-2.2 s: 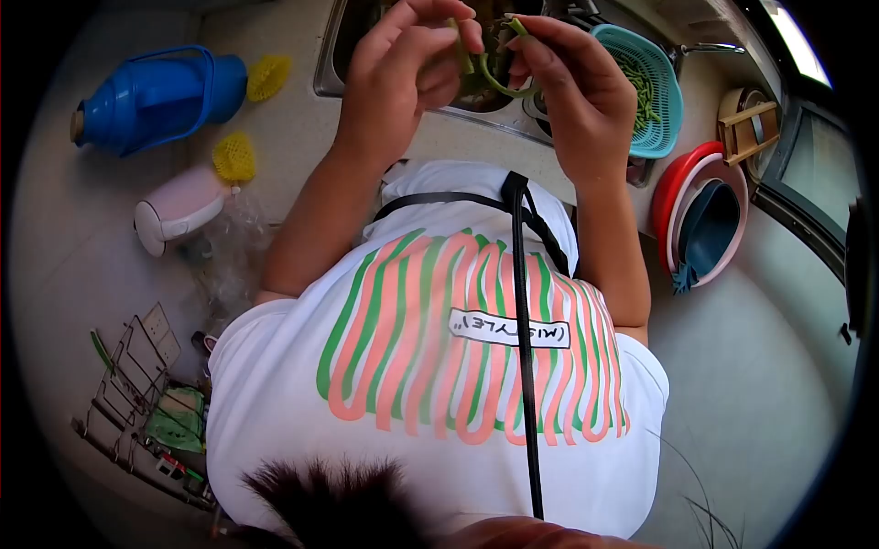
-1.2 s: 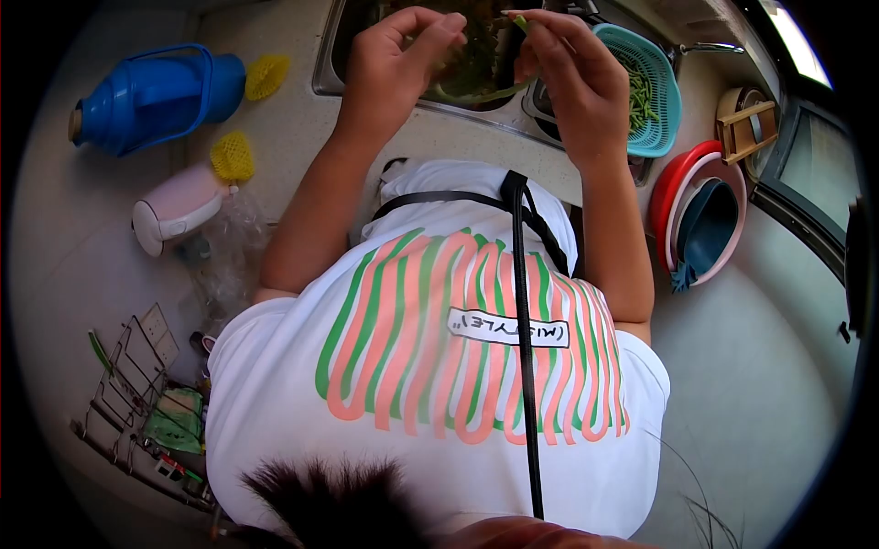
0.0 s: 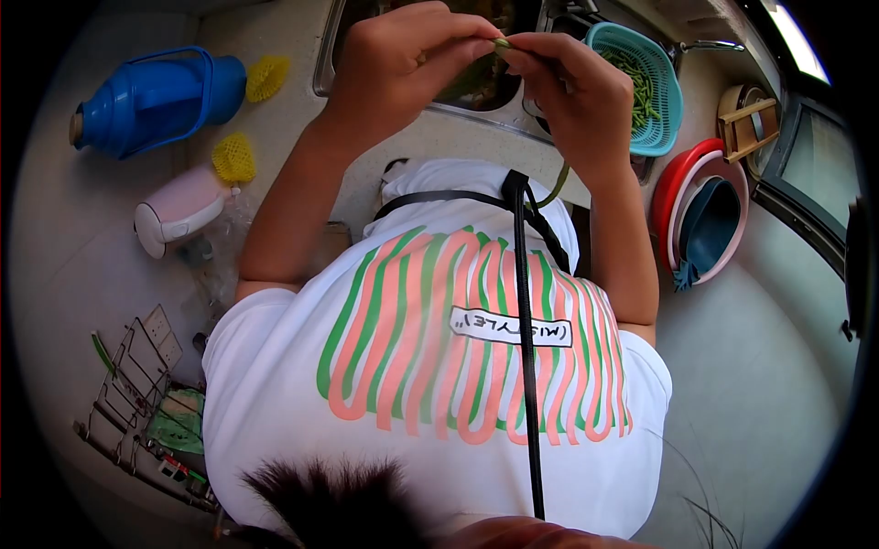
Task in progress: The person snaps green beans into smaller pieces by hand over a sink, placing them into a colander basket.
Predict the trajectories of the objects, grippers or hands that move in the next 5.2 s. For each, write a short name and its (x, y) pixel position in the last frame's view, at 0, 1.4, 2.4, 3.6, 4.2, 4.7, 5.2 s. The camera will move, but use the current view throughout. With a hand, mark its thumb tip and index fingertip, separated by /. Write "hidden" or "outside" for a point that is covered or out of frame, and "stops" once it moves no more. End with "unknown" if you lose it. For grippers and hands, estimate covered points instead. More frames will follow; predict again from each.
long green bean: (560, 178) (543, 142) (470, 60) (746, 239) (717, 225) (440, 477) (431, 511)
left hand: (486, 50)/(497, 32) (430, 1)/(451, 18) (501, 63)/(493, 49) (650, 95)/(637, 65) (707, 239)/(691, 224) (442, 475)/(435, 482) (436, 515)/(430, 512)
right hand: (516, 59)/(510, 41) (511, 48)/(494, 31) (517, 72)/(513, 45) (770, 249)/(768, 219) (734, 225)/(726, 203) (452, 471)/(440, 478) (433, 506)/(430, 509)

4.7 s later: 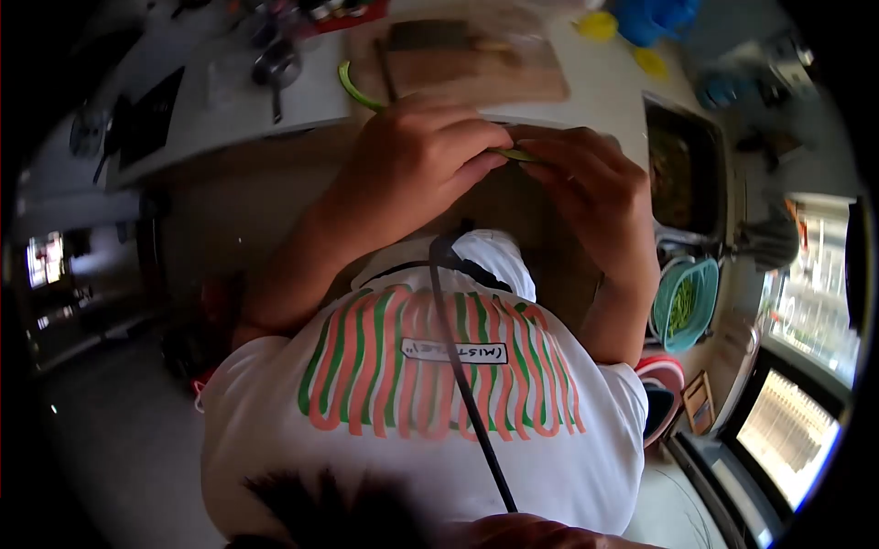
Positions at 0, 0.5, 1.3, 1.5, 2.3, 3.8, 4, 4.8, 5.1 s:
long green bean: (505, 152) (151, 243) (104, 260) (102, 269) (80, 267) (70, 274) (71, 267) (66, 234) (62, 225)
left hand: (488, 160)/(501, 140) (145, 255)/(148, 244) (105, 267)/(100, 266) (102, 272)/(99, 272) (80, 271)/(81, 268) (70, 271)/(71, 270) (70, 266)/(72, 266) (68, 239)/(69, 239) (65, 236)/(66, 237)
right hand: (537, 171)/(536, 146) (162, 245)/(155, 241) (107, 253)/(106, 254) (102, 260)/(101, 261) (81, 267)/(79, 266) (66, 266)/(65, 265) (69, 262)/(70, 261) (63, 230)/(64, 231) (61, 221)/(61, 224)

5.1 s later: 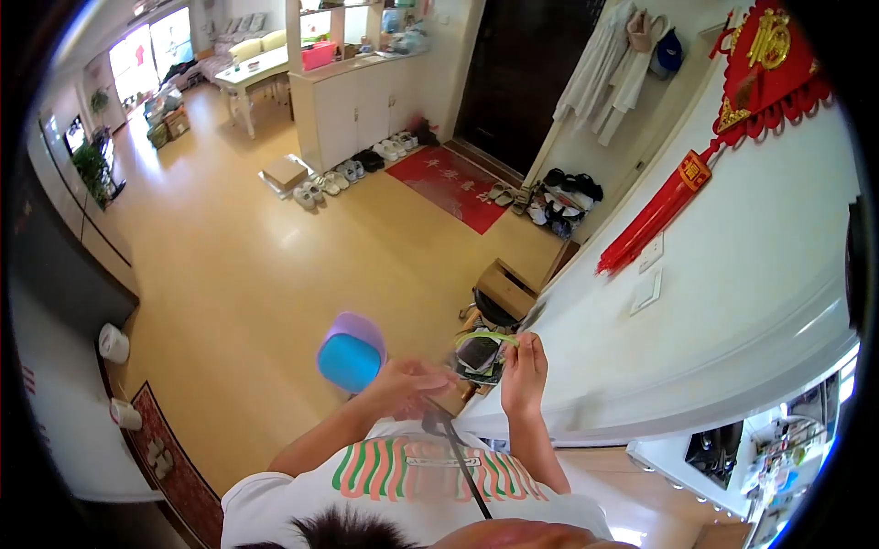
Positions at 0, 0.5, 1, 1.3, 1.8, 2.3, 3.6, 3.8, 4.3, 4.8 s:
long green bean: (486, 336) (511, 423) (589, 520) (608, 544) outside (611, 527) (424, 356) (410, 350) (397, 343) (399, 353)
left hand: (441, 378)/(437, 379) (482, 422)/(479, 419) (562, 495)/(552, 491) (578, 479)/(578, 473) (575, 449)/(580, 448) (626, 507)/(630, 504) (417, 346)/(418, 350) (399, 329)/(407, 333) (366, 327)/(378, 329) (373, 352)/(374, 345)
right hand: (526, 336)/(517, 346) (547, 431)/(539, 439) (606, 534)/(596, 538) outside outside (620, 544)/(611, 545) (423, 357)/(429, 356) (407, 350)/(409, 351) (390, 343)/(388, 335) (388, 348)/(385, 349)

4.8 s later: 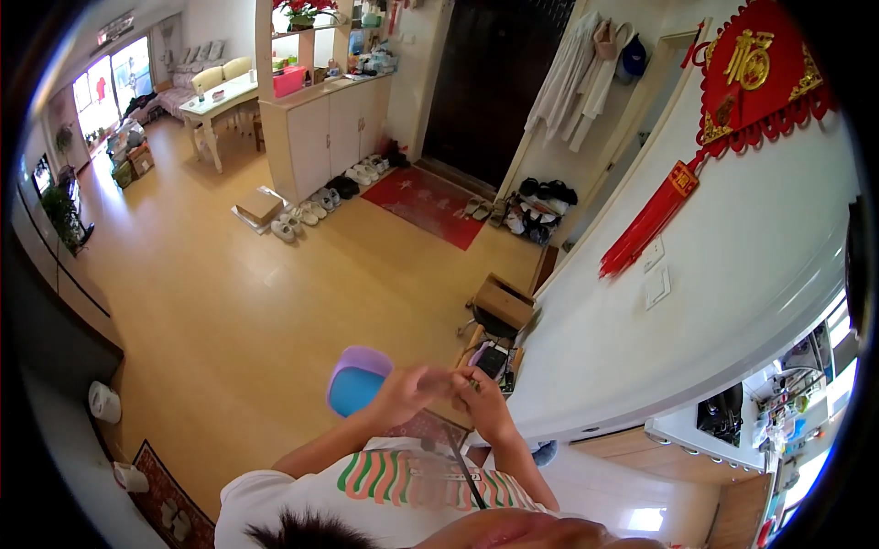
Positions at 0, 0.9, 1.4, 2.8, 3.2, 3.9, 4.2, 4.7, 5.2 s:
long green bean: (468, 382) (480, 381) (594, 415) (729, 509) (746, 493) (765, 506) (768, 504) (784, 482) hidden
left hand: (446, 386)/(442, 378) (467, 377)/(468, 372) (595, 397)/(602, 402) (729, 501)/(734, 497) (748, 485)/(750, 484) (771, 484)/(770, 489) (773, 483)/(772, 488) (785, 479)/(784, 482) unknown
right hand: (456, 379)/(450, 381) (478, 383)/(479, 378) (605, 431)/(603, 420) (731, 511)/(732, 501) (748, 496)/(747, 486) (764, 506)/(770, 497) (768, 505)/(769, 499) (784, 484)/(783, 481) unknown

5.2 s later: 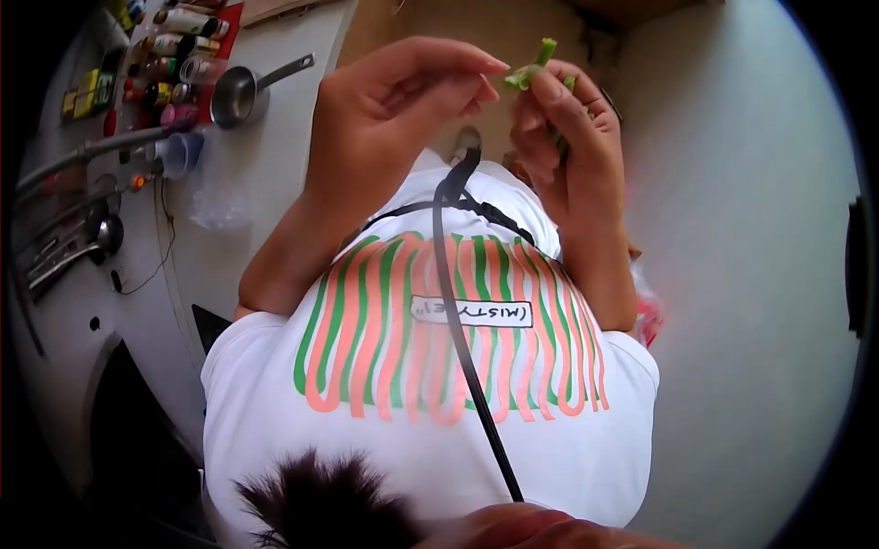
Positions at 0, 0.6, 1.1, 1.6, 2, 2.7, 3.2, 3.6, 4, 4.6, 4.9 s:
long green bean: (533, 71) outside hidden hidden hidden hidden hidden hidden hidden hidden hidden
left hand: (465, 80)/(490, 61) outside unknown
right hand: (550, 80)/(529, 70) outside unknown

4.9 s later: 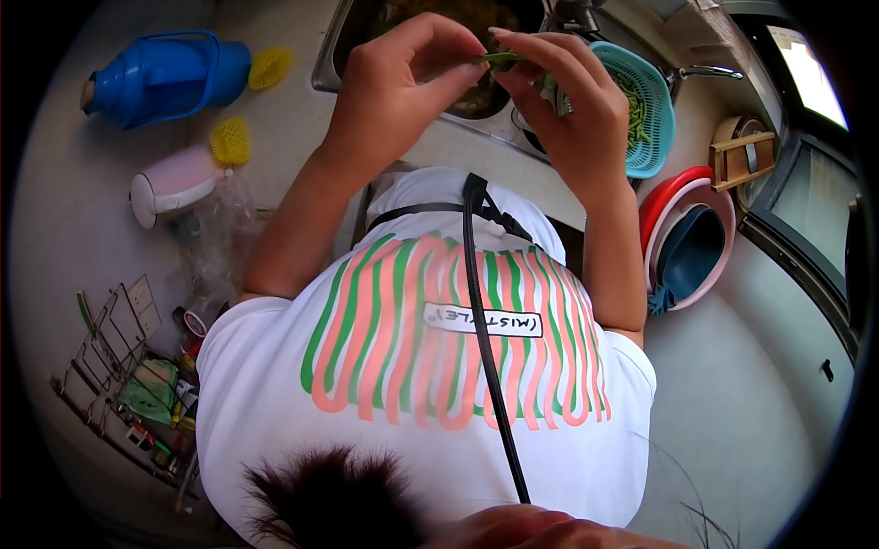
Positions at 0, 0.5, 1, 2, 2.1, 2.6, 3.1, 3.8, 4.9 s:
long green bean: (497, 58) (483, 77) (446, 125) (501, 99) (506, 95) (450, 137) (505, 81) (442, 153) (489, 89)
left hand: (473, 70)/(475, 51) (464, 90)/(471, 74) (445, 48)/(475, 38) (490, 103)/(490, 90) (496, 99)/(501, 92) (479, 74)/(510, 67) (485, 93)/(490, 75) (463, 57)/(484, 58) (486, 93)/(491, 75)
right hand: (512, 73)/(503, 52) (503, 91)/(498, 80) (587, 97)/(610, 86) (520, 107)/(518, 96) (521, 106)/(524, 95) (624, 116)/(656, 97) (541, 103)/(538, 85) (510, 117)/(514, 106) (509, 102)/(507, 88)

